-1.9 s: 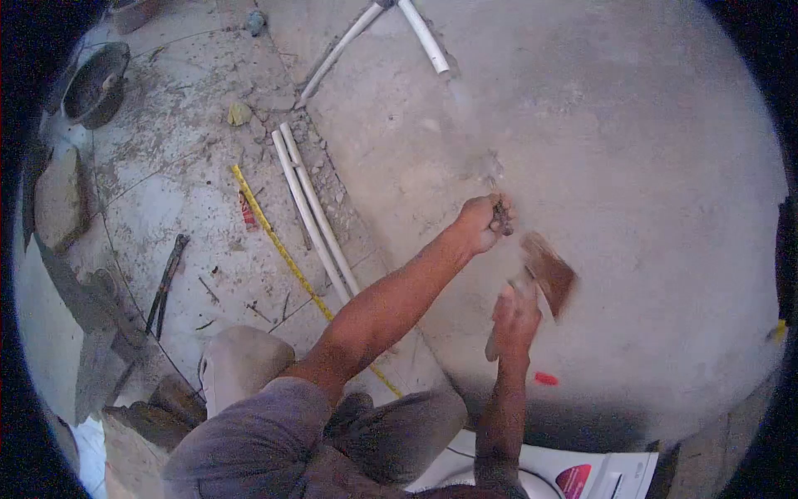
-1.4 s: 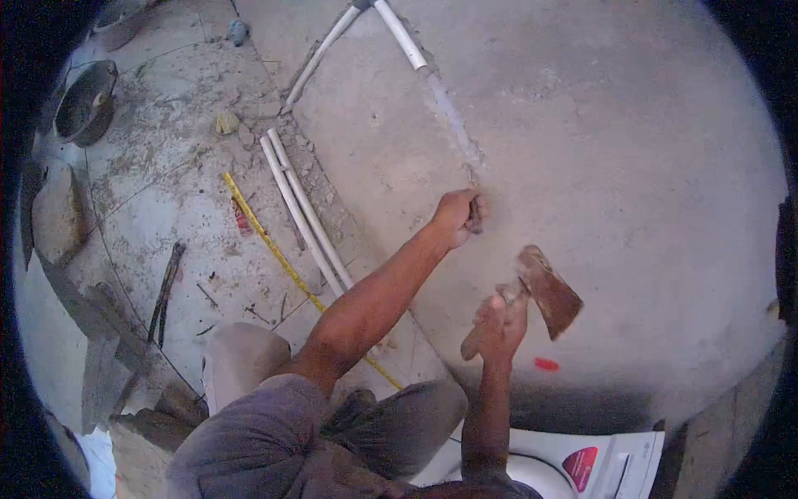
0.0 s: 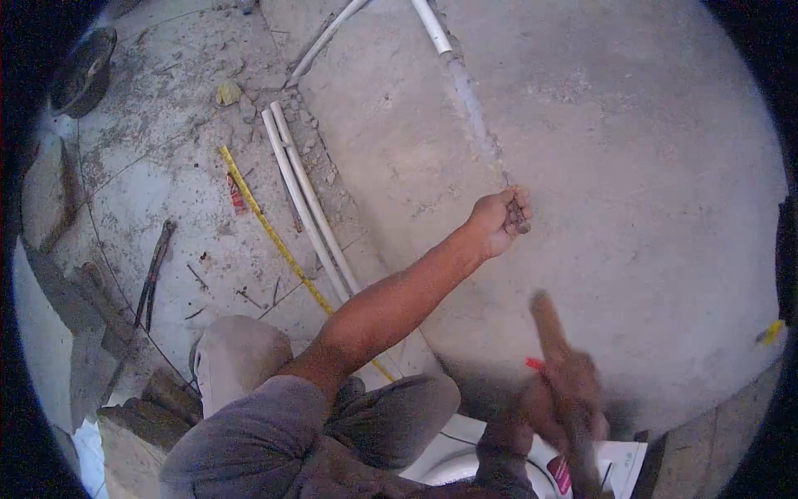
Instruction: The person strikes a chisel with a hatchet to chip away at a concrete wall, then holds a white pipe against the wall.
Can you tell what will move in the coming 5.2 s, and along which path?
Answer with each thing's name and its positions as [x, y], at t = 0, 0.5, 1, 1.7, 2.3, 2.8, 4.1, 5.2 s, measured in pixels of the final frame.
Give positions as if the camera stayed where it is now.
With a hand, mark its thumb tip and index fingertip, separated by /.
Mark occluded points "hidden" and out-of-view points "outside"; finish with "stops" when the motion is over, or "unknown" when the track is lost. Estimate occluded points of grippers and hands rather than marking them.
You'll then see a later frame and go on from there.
rusty hatchet with wooden handle: [571, 399] [545, 319] [538, 266] [579, 398] [540, 345] [534, 339] [583, 369] [537, 339]
metal chisel: [514, 207] [517, 208] [514, 204] [503, 210] [514, 232] [520, 233] [511, 225] [504, 231]
left hand: [513, 185]/[525, 190] [512, 189]/[524, 194] [510, 180]/[527, 185] [502, 190]/[516, 197] [514, 220]/[524, 225] [522, 217]/[532, 222] [514, 210]/[522, 223] [504, 214]/[518, 218]
right hand: [541, 329]/[546, 327] [517, 299]/[527, 284] [512, 286]/[524, 269] [545, 357]/[557, 337] [527, 349]/[519, 329] [517, 346]/[515, 326] [544, 354]/[560, 321] [507, 343]/[518, 324]

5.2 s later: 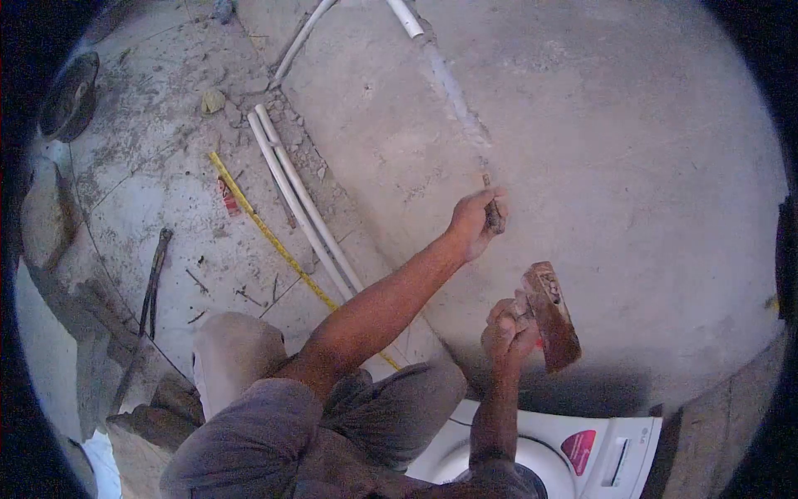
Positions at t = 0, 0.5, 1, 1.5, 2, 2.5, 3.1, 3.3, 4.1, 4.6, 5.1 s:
rusty hatchet with wooden handle: [535, 312] [502, 278] [531, 292] [544, 319] [538, 336] [535, 326] [582, 376] [549, 390] [581, 409] [549, 369] [508, 297]
metal chisel: [491, 205] [486, 197] [487, 195] [476, 191] [513, 215] [505, 205] [503, 198] [506, 198] [506, 198] [503, 200] [493, 232]
left hand: [490, 187]/[504, 191] [484, 178]/[497, 185] [485, 174]/[498, 182] [474, 177]/[488, 186] [512, 200]/[525, 210] [503, 193]/[518, 198] [500, 178]/[515, 182] [501, 179]/[515, 181] [507, 180]/[514, 185] [500, 175]/[512, 180] [499, 214]/[503, 223]
right hand: [502, 317]/[514, 298] [484, 285]/[496, 271] [503, 296]/[511, 286] [491, 303]/[495, 304] [540, 333]/[516, 319] [508, 325]/[512, 309] [524, 347]/[529, 330] [512, 288]/[515, 278] [522, 329]/[523, 322] [501, 295]/[507, 295] [479, 299]/[479, 298]

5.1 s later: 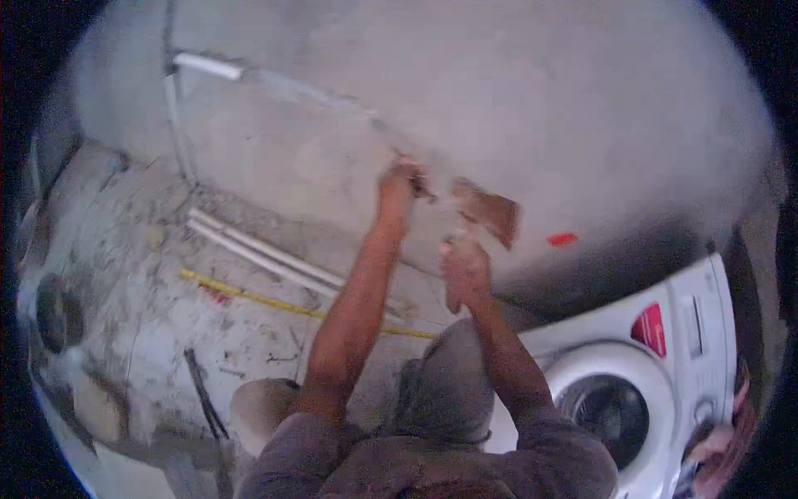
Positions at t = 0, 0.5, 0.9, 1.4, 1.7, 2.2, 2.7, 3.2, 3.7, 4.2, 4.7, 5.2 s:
rusty hatchet with wooden handle: [471, 227] [497, 226] [488, 228] [488, 231] [578, 296] [575, 263] [587, 310] [589, 319] [588, 305] [561, 297] [516, 226] [471, 199]
metal chisel: [414, 178] [419, 153] [420, 158] [413, 153] [404, 148] [398, 143] [402, 141] [404, 141] [406, 144] [404, 143] [407, 144] [412, 147]
left hand: [407, 159]/[418, 164] [411, 143]/[425, 140] [415, 150]/[427, 146] [408, 144]/[421, 140] [389, 131]/[404, 127] [383, 128]/[397, 125] [389, 127]/[400, 123] [396, 128]/[401, 127] [392, 127]/[403, 127] [392, 125]/[401, 122] [392, 128]/[403, 130] [402, 136]/[415, 137]
right hand: [442, 248]/[445, 245] [465, 240]/[462, 240] [454, 245]/[453, 241] [454, 247]/[455, 240] [483, 271]/[480, 270] [478, 256]/[479, 230] [472, 280]/[463, 263] [528, 282]/[525, 257] [497, 253]/[506, 234] [473, 241]/[486, 230] [457, 223]/[466, 213] [449, 218]/[454, 204]

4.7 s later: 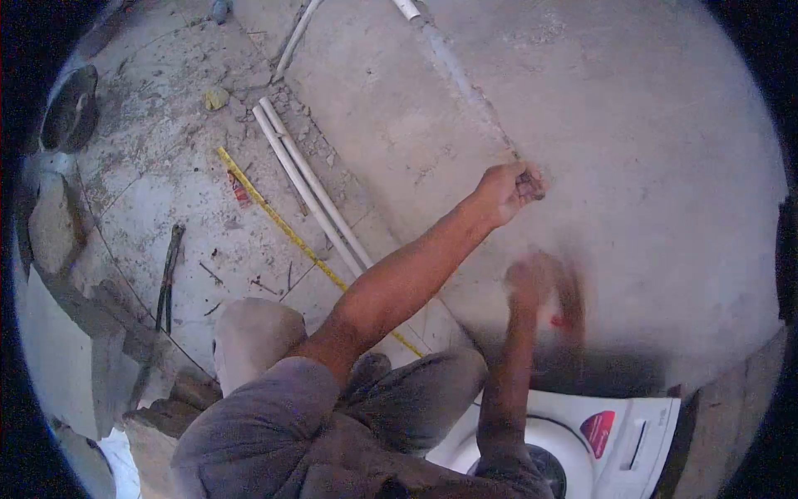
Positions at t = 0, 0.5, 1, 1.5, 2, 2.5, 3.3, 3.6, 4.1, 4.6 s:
rusty hatchet with wooden handle: [561, 293] [534, 251] [543, 261] [612, 323] [590, 298] [563, 278] [566, 285] [554, 279] [551, 275] [543, 271]
metal chisel: [525, 180] [527, 184] [524, 176] [525, 181] [521, 182] [495, 181] [490, 188] stops
left hand: [521, 159]/[531, 168] [524, 170]/[534, 178] [527, 152]/[536, 157] [522, 167]/[532, 174] [524, 162]/[524, 166] [499, 174]/[506, 176] stops
right hand: [518, 264]/[528, 260] [509, 255]/[518, 246] [513, 267]/[523, 260] [560, 283]/[562, 279] [532, 277]/[537, 278] [518, 270]/[521, 269] [520, 280]/[523, 278] [512, 275]/[516, 272] [519, 268]/[513, 270] [511, 267]/[508, 264]

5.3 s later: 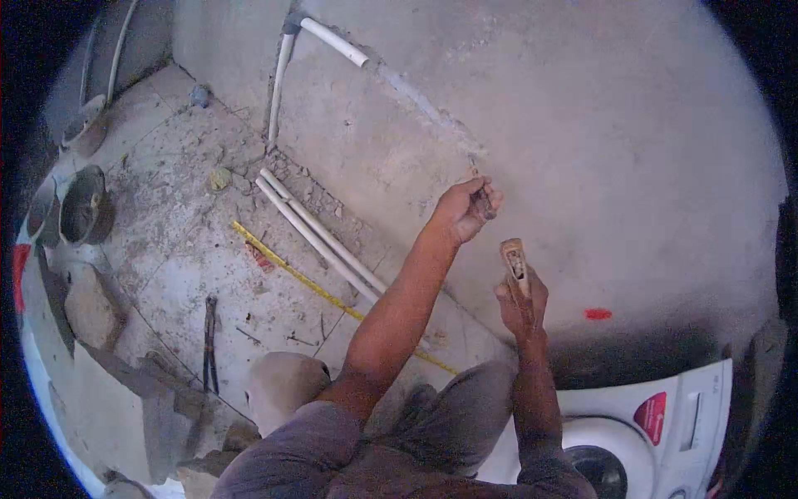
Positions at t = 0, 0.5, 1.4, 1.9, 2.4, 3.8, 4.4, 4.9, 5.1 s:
rusty hatchet with wooden handle: [517, 277] [524, 244] [508, 253] [497, 246] [538, 277] [554, 279] [536, 229] [553, 261] [589, 349]
metal chisel: [481, 193] [486, 188] [479, 193] [477, 196] [475, 194] [488, 198] [479, 177] [491, 177] [494, 179]
left hand: [479, 173]/[487, 176] [480, 167]/[485, 171] [477, 172]/[487, 175] [477, 171]/[483, 175] [470, 167]/[480, 170] [485, 179]/[494, 180] [472, 158]/[476, 159] [480, 159]/[489, 163] [486, 163]/[496, 168]
right hand: [501, 278]/[511, 259] [508, 259]/[517, 247] [489, 265]/[496, 252] [494, 259]/[501, 257] [507, 276]/[517, 271] [513, 277]/[521, 278] [510, 255]/[518, 247] [509, 268]/[520, 265] [526, 276]/[536, 274]

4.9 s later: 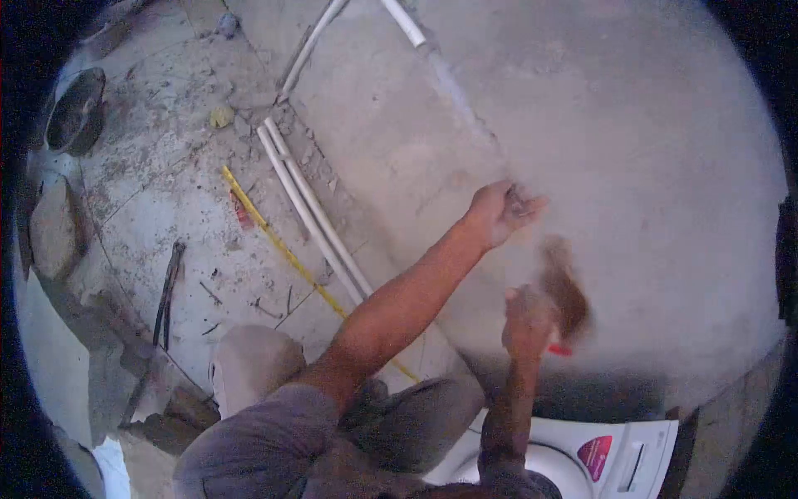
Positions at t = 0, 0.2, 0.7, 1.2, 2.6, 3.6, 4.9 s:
rusty hatchet with wooden handle: [555, 297] [577, 387] [533, 280] [527, 269] [543, 323] [571, 401] [544, 309]
metal chisel: [516, 200] [518, 202] [520, 205] [521, 209] [511, 221] [519, 208] [495, 220]
left hand: [510, 179]/[519, 186] [514, 184]/[524, 192] [516, 183]/[528, 192] [522, 189]/[531, 199] [516, 204]/[522, 207] [518, 182]/[530, 193] [498, 201]/[509, 206]
right hand: [513, 292]/[522, 291] [535, 306]/[540, 306] [513, 282]/[526, 273] [501, 286]/[508, 274] [504, 318]/[507, 320] [529, 323]/[536, 314] [510, 299]/[514, 303]

